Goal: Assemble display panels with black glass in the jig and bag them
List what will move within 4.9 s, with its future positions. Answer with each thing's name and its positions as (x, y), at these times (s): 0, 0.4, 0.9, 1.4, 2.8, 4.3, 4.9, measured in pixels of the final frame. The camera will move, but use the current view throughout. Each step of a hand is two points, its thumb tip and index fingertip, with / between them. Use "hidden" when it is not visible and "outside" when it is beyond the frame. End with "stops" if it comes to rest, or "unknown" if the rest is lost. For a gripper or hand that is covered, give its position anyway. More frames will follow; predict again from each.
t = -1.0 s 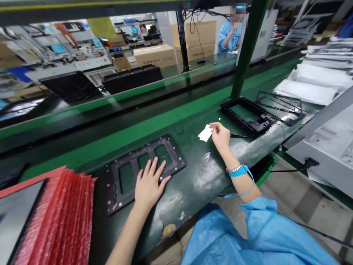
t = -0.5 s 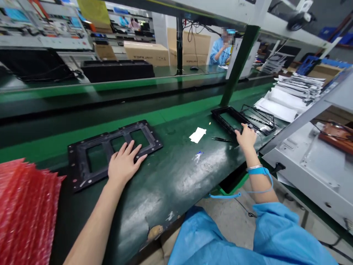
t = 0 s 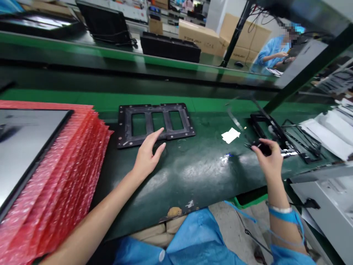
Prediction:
thin black plastic bezel frame: (255, 127) (181, 154) (179, 148) (173, 149) (180, 153) (177, 159) (179, 160)
black tweezers: (257, 149) (257, 149) (257, 149) (252, 152) (170, 160) (174, 158) (171, 157)
left hand: (166, 144)/(164, 129) (154, 149)/(155, 139) (161, 151)/(157, 142) (155, 151)/(153, 140) (162, 153)/(164, 146) (151, 153)/(146, 163) (165, 165)/(160, 167)
right hand: (255, 146)/(260, 141) (198, 182)/(196, 173) (181, 178)/(184, 169) (247, 155)/(248, 149) (168, 162)/(168, 163) (173, 159)/(172, 159) (169, 157)/(169, 160)

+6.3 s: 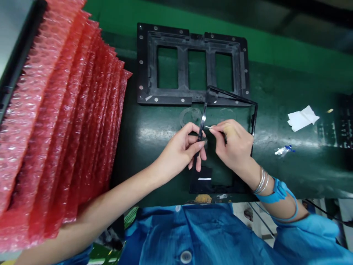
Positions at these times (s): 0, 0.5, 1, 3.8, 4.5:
thin black plastic bezel frame: (225, 141) (235, 152) (238, 167) (226, 173) (218, 179)
black tweezers: (218, 132) (271, 113) outside hidden (258, 128)
left hand: (205, 142)/(202, 137) (208, 151)/(207, 148) (209, 158)/(208, 157) (203, 134)/(198, 135) (202, 126)/(200, 131)
right hand: (213, 130)/(211, 138) (258, 110)/(257, 116) outside unknown

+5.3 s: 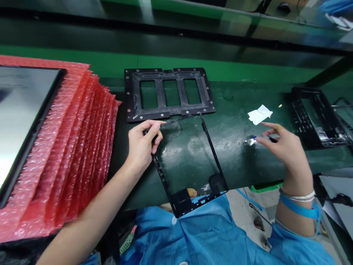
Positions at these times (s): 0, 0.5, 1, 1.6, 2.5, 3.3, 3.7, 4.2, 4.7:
thin black plastic bezel frame: (188, 163) (194, 172) (191, 171) (191, 170) (190, 171) (191, 171) (187, 176) (182, 177) (185, 174)
black tweezers: (270, 138) (203, 132) (189, 146) (189, 146) (219, 121) (231, 116) (187, 142) (201, 135) hidden
left hand: (164, 123)/(164, 126) (170, 127)/(183, 128) (173, 131)/(185, 131) (174, 131)/(187, 132) (177, 134)/(191, 136) (175, 132)/(188, 135) (175, 132)/(183, 141) (174, 130)/(185, 136) (170, 128)/(182, 133)
right hand: (261, 135)/(265, 128) (199, 133)/(196, 129) (178, 147)/(176, 151) (178, 147)/(177, 152) (209, 119)/(211, 122) (223, 116)/(227, 112) (177, 140)/(174, 140) (191, 131)/(193, 137) (274, 122)/(279, 128)

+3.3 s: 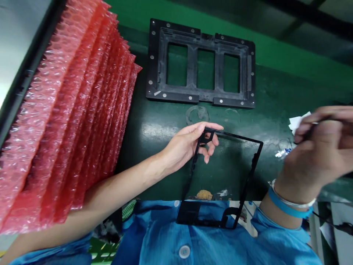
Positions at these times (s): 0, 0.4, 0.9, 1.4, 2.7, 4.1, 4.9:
thin black plastic bezel frame: (221, 178) (218, 185) (209, 183) stops
black tweezers: (317, 128) (222, 141) (248, 140) hidden (302, 139) (238, 141) (236, 140)
left hand: (208, 124)/(222, 131) (211, 125)/(217, 138) (211, 122)/(220, 132) (203, 117)/(215, 127) (217, 133)/(215, 135) (216, 135)/(216, 136) (220, 136)/(215, 136)
right hand: (300, 124)/(306, 120) (208, 134)/(204, 133) (234, 129)/(234, 137) (328, 140)/(331, 147) (300, 135)/(300, 142) (227, 138)/(228, 142) (227, 137)/(226, 144)

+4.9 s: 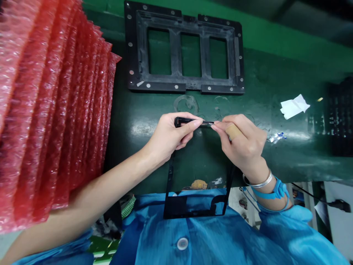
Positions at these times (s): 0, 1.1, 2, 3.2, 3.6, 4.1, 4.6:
black tweezers: (225, 127) (236, 128) (243, 128) (230, 129) (234, 129) (289, 116) (276, 123)
right hand: (216, 125)/(215, 132) (226, 125)/(226, 129) (231, 123)/(231, 132) (221, 125)/(223, 133) (225, 125)/(227, 134) (273, 110)/(277, 114) (257, 109)/(266, 134)

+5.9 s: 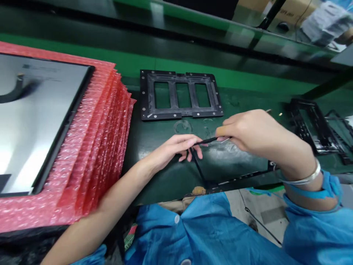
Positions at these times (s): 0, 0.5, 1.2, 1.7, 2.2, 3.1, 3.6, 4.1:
thin black plastic bezel frame: (232, 160) (176, 107) (184, 99) (182, 101) (182, 106) (184, 101) (203, 102) (210, 103)
black tweezers: (229, 139) (218, 127) (205, 142) (205, 143) (204, 145) (214, 135) (255, 122) (279, 128)
left hand: (201, 144)/(206, 152) (191, 131)/(193, 137) (194, 132)/(190, 138) (195, 131)/(191, 139) (195, 131)/(190, 138) (199, 135)/(193, 142) (202, 141)/(195, 148) (202, 143)/(195, 149)
right hand: (225, 134)/(224, 142) (208, 129)/(208, 122) (197, 142)/(199, 146) (198, 143)/(200, 146) (198, 142)/(199, 149) (205, 133)/(210, 140) (259, 109)/(259, 119) (303, 109)/(285, 115)

